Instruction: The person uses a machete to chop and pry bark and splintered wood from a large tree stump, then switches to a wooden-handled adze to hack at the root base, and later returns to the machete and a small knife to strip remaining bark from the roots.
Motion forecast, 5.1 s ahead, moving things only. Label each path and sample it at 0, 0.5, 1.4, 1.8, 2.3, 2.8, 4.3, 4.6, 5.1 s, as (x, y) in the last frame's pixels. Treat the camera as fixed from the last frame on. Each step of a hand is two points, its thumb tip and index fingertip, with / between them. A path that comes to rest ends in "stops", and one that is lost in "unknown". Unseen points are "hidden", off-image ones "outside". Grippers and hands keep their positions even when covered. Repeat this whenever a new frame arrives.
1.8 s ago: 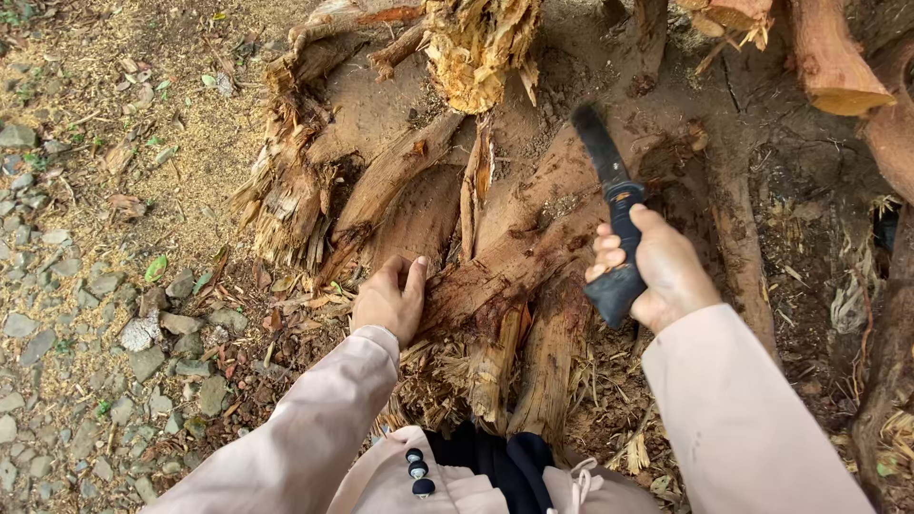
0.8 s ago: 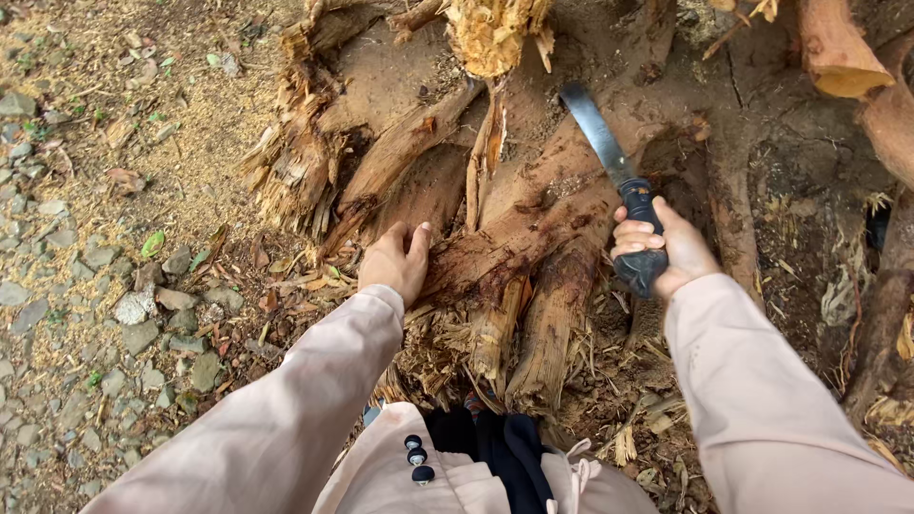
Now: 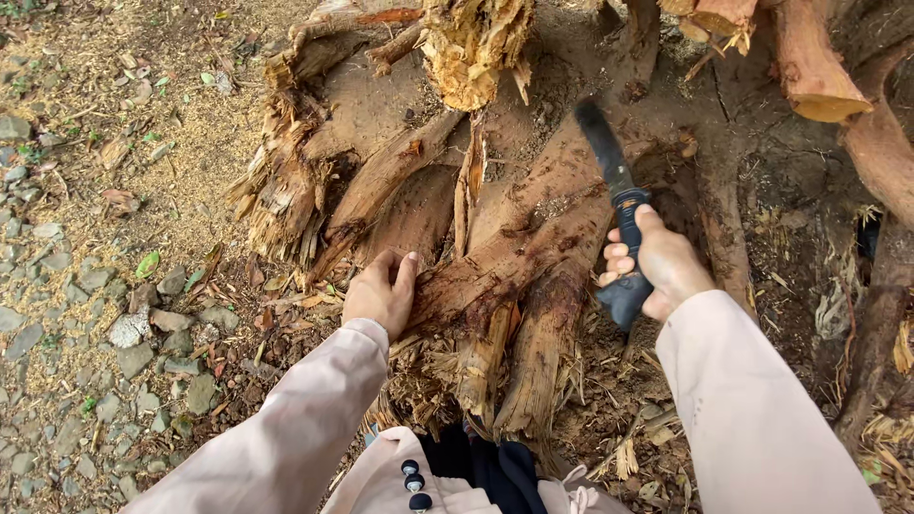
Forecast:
black-handled machete: (624, 188) (625, 201) (602, 186) (619, 195) (608, 205) (612, 212) (621, 207) (572, 232) (591, 169)
left hand: (411, 255)/(403, 268) (418, 252)/(400, 256) (431, 268)/(424, 280) (434, 270)/(426, 281) (434, 276)/(427, 290) (435, 271)/(429, 283) stops
right hand: (650, 212)/(622, 241) (654, 210)/(621, 232) (617, 203)/(592, 232) (621, 218)/(644, 244) (611, 234)/(617, 261) (616, 238)/(622, 265) (644, 226)/(670, 268) (584, 255)/(602, 283) (602, 195)/(578, 220)

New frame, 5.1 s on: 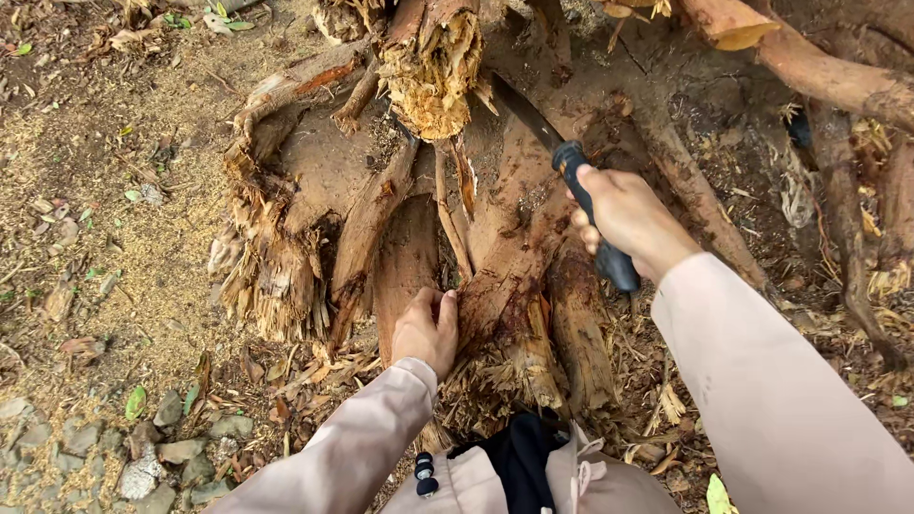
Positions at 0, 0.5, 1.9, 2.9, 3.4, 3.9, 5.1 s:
black-handled machete: (563, 153) (544, 144) (554, 145) (565, 185) (611, 119) (603, 86) (620, 121)
left hand: (450, 292)/(442, 304) (445, 295)/(440, 308) (447, 293)/(436, 299) (460, 291)/(449, 296) (440, 290)/(421, 293) (435, 289)/(422, 306) (441, 304)/(433, 320)
right hand: (581, 171)/(567, 201) (558, 153)/(542, 184) (577, 152)/(550, 176) (575, 228)/(578, 224) (641, 154)/(652, 125) (635, 113)/(639, 81) (638, 155)/(645, 132)

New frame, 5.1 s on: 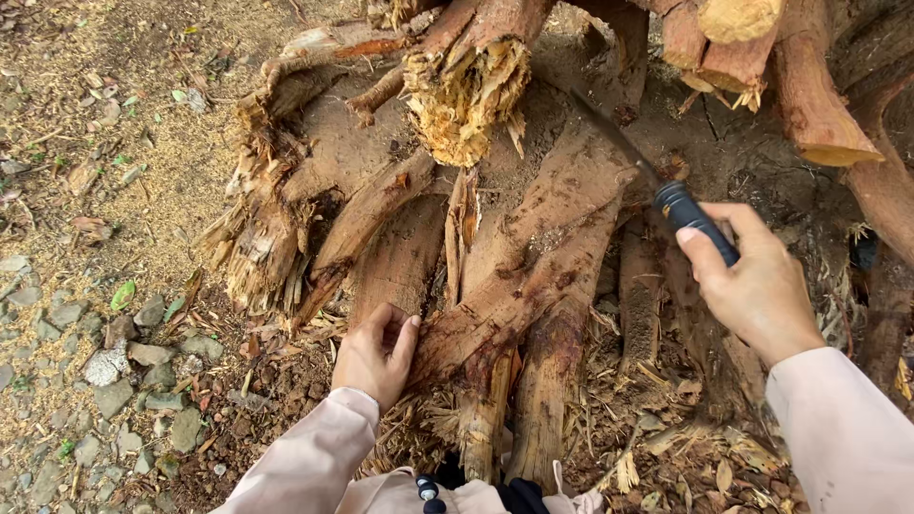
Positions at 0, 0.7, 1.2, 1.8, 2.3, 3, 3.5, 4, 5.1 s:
black-handled machete: (665, 193) (639, 180) (644, 165) (638, 169) (629, 195) (620, 173) (606, 196) (634, 222) (628, 198)
right hand: (671, 237)/(688, 213) (642, 231)/(665, 201) (668, 216)/(685, 184) (654, 216)/(672, 185) (636, 237)/(657, 209) (633, 212)/(641, 202) (622, 234)/(632, 228) (659, 262)/(660, 250) (656, 216)/(631, 228)

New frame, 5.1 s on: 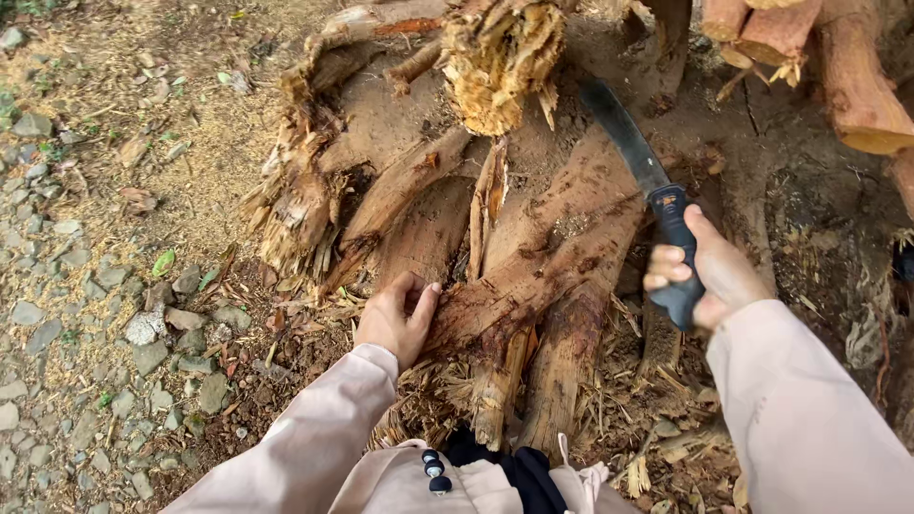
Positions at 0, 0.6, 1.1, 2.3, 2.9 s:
black-handled machete: (658, 188) (654, 188) (629, 185) (619, 184) (642, 182)
right hand: (686, 208)/(659, 220) (667, 211)/(649, 220) (653, 217)/(661, 215) (630, 211)/(645, 210) (654, 212)/(670, 211)

